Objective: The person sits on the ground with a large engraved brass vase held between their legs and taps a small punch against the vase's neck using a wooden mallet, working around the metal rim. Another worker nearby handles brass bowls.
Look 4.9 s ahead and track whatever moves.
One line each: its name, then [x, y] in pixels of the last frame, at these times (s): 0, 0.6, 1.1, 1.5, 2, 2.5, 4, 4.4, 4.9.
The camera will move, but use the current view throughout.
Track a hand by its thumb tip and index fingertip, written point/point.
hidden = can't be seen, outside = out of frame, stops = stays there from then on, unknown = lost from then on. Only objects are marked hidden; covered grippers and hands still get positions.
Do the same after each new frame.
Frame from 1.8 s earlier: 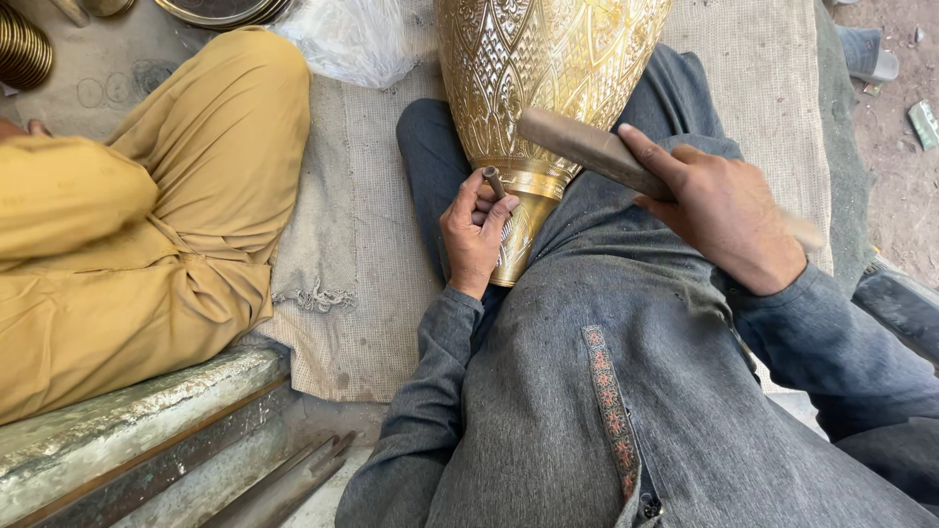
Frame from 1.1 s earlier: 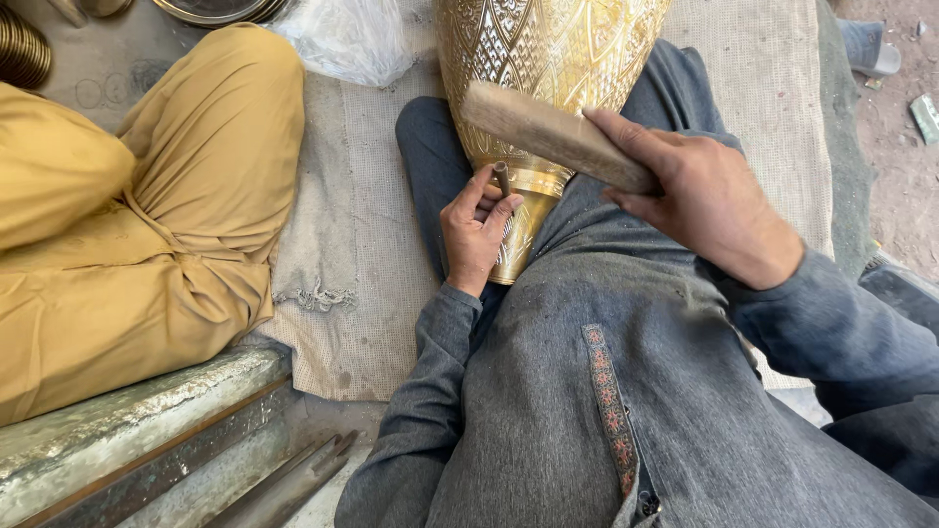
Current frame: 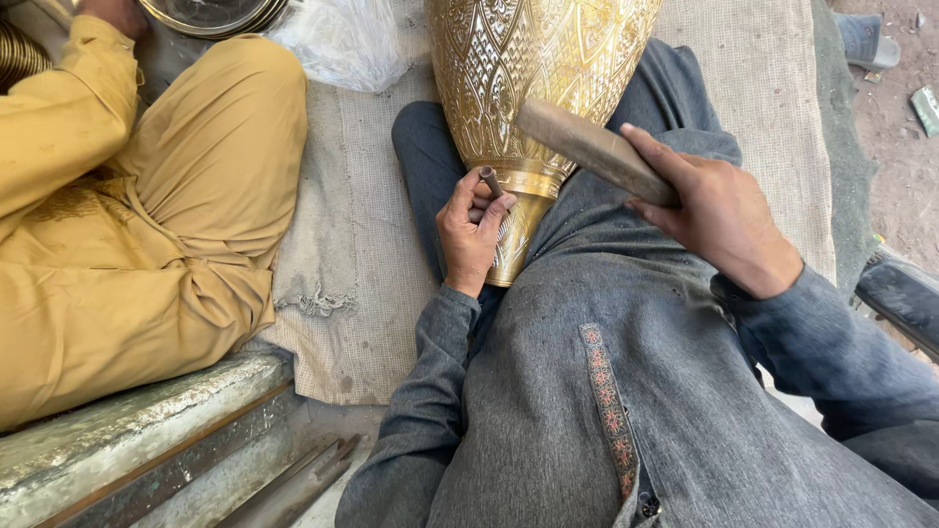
large engraved brass vase: [537, 67] [537, 67] [537, 67] [537, 67] [537, 67] [537, 67] [537, 67] [537, 67] [531, 49]
small metal punch: [493, 183] [506, 185] [510, 183] [510, 186] [513, 189] [502, 188] [520, 188] [434, 188] hidden
flat wooden mallet stick: [648, 176] [659, 179] [667, 194] [655, 196] [676, 207] [655, 188] [658, 216] [677, 189] [675, 166]
left hand: [515, 196]/[493, 164] [522, 197]/[505, 165] [524, 200]/[505, 165] [525, 201]/[507, 165] [523, 204]/[507, 169] [520, 195]/[500, 170] [528, 203]/[517, 165] [458, 191]/[444, 172] [532, 241]/[453, 200]
right hand: [630, 209]/[626, 120] [628, 209]/[606, 133] [635, 226]/[614, 147] [634, 225]/[615, 146] [643, 234]/[628, 157] [632, 222]/[613, 151] [638, 246]/[618, 175] [647, 213]/[673, 148] [641, 180]/[669, 148]

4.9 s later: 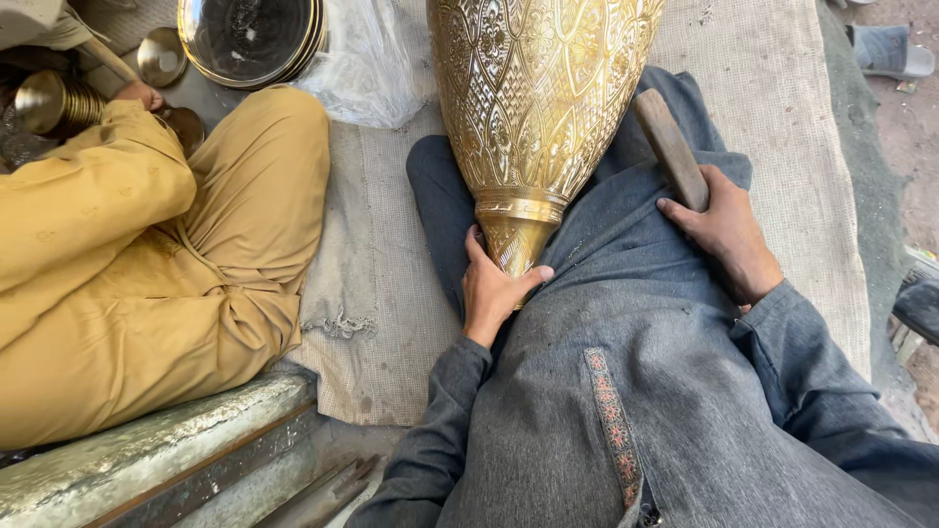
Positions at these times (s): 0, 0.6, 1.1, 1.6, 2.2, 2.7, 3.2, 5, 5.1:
large engraved brass vase: [538, 82] [527, 74] [531, 77] [531, 77] [531, 77] [531, 77] [528, 60] [515, 90] [519, 99]
small metal punch: hidden hidden [457, 252] [442, 240] [456, 242] hidden hidden hidden [481, 261]
flat wooden mallet stick: [690, 186] [686, 192] [692, 189] [697, 184] [754, 203] [763, 196] [829, 176] stops
left hand: [548, 264]/[471, 225] [560, 283]/[495, 252] [469, 247]/[461, 238] [449, 232]/[456, 231] [468, 236]/[471, 233] [482, 241]/[493, 233] [494, 238]/[513, 233] [503, 249]/[522, 242] [498, 255]/[495, 249]
right hand: [657, 201]/[685, 168] [655, 203]/[676, 176] [662, 198]/[685, 168] [669, 196]/[691, 172] [715, 189]/[734, 189] [735, 192]/[792, 160] outside [666, 10]/outside [726, 70]/[755, 31]

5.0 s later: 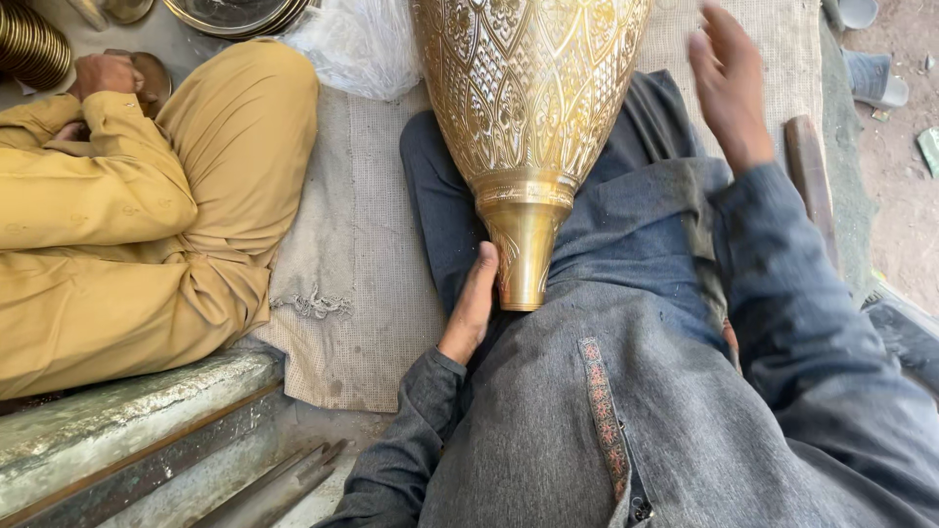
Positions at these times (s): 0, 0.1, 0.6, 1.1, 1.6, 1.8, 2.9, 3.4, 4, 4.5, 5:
small metal punch: hidden [465, 248] [428, 223] [459, 224] [473, 232] [477, 230] [485, 231] [492, 237] [493, 238] [497, 240] [450, 249]
flat wooden mallet stick: [811, 191] [811, 191] [813, 197] [820, 162] [671, 131] [636, 136] [610, 143] [673, 163] [611, 172] [617, 170] [689, 163]
left hand: [490, 238]/[508, 232] [484, 243]/[480, 236] [444, 229]/[436, 218] [486, 233]/[460, 208] [494, 236]/[468, 209] [500, 232]/[472, 206] [507, 240]/[484, 212] [510, 243]/[486, 213] [513, 248]/[488, 217] [516, 251]/[488, 220] [475, 253]/[446, 226]
right hand: [682, 7]/outside [729, 78]/[760, 42] [777, 205]/[846, 181] [779, 162]/[796, 162] [649, 163]/[645, 86] [618, 171]/[577, 99] [586, 180]/[537, 104] [601, 206]/[552, 155] [601, 221]/[559, 160] [620, 219]/[587, 148] [690, 196]/[680, 126]

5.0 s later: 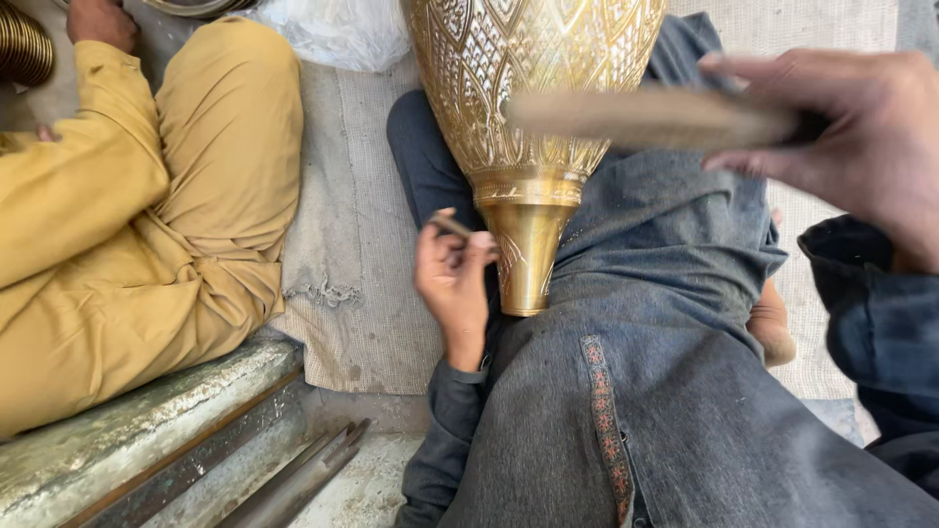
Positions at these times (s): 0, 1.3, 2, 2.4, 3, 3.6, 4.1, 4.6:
small metal punch: [456, 229] [435, 314] [438, 323] [436, 321] [436, 326] [438, 328] [433, 319] [426, 303]
flat wooden mallet stick: [719, 120] [807, 172] [804, 157] [772, 128] stops
left hand: [483, 232]/[451, 205] [437, 303]/[416, 295] [440, 311]/[417, 303] [435, 306]/[413, 298] [446, 310]/[417, 304] [456, 303]/[417, 303] [447, 301]/[412, 301] [440, 282]/[405, 280]
right hand: [718, 165]/[709, 83] [852, 280]/[913, 255] [785, 266]/[843, 190] [785, 247]/[843, 146] [787, 248]/[788, 173] [770, 241]/[798, 167] [751, 237]/[803, 162] [744, 241]/[791, 137]

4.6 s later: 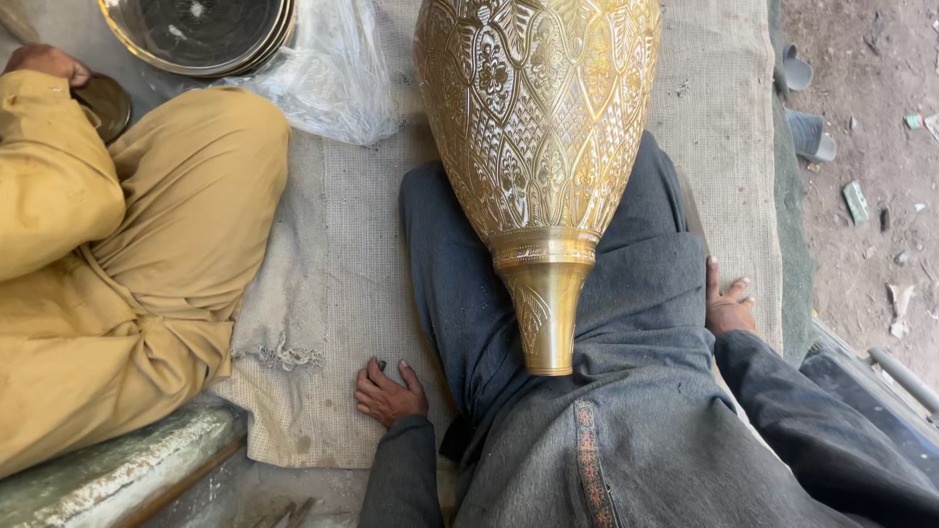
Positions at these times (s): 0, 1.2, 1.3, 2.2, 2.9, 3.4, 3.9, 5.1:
small metal punch: [380, 365] [369, 363] [360, 354] [496, 299] [376, 303] [351, 311] [476, 308] [489, 303]
flat wooden mallet stick: [695, 235] [695, 235] [696, 238] [768, 203] [719, 220] [739, 212] [709, 222] [746, 254]
left hand: [396, 344]/[360, 341] [380, 341]/[351, 340] [364, 339]/[346, 336] [521, 302]/[500, 286] [395, 290]/[384, 279] [364, 300]/[344, 285] [504, 312]/[480, 297] [511, 310]/[476, 282]
right hand: [672, 319]/[705, 236] [674, 295]/[708, 229] [683, 284]/[702, 234] [710, 236]/[734, 222] [632, 255]/[621, 164] [646, 248]/[648, 149] [624, 260]/[603, 176] [651, 294]/[594, 240]

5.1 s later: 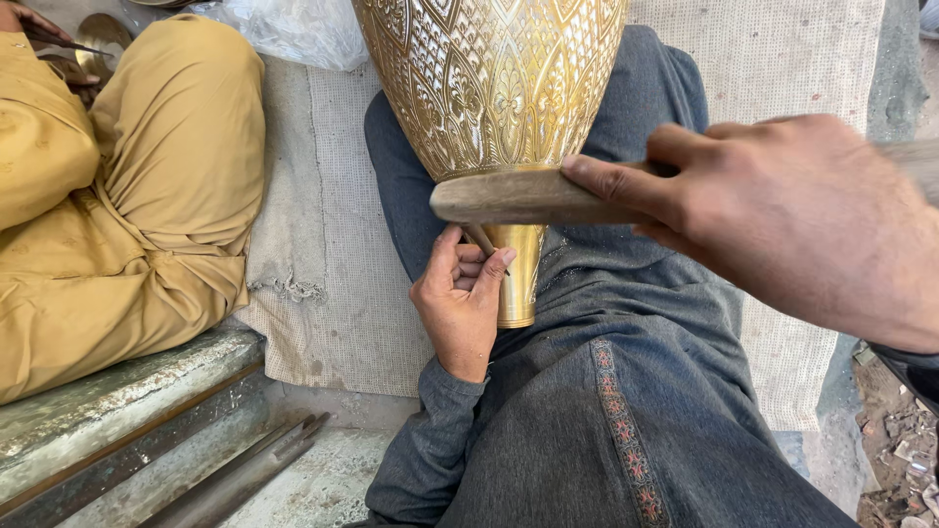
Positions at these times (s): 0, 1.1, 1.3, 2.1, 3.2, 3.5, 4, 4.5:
small metal punch: [483, 242] [498, 250] [500, 250] [508, 250] [522, 258] [523, 257] [530, 260] [474, 235]
flat wooden mallet stick: [682, 188] [700, 227] [702, 230] [695, 227] [721, 260] [723, 244] [726, 246] [742, 243]
left hand: [506, 250]/[470, 219] [517, 262]/[484, 218] [519, 261]/[488, 219] [526, 269]/[502, 225] [532, 276]/[514, 235] [535, 281]/[519, 237] [541, 286]/[528, 239] [500, 246]/[478, 222]
right hand: [656, 235]/[590, 170] [665, 266]/[615, 192] [668, 271]/[623, 196] [675, 277]/[656, 191] [699, 303]/[669, 227] [691, 283]/[697, 185] [704, 292]/[720, 196] [718, 288]/[742, 194]

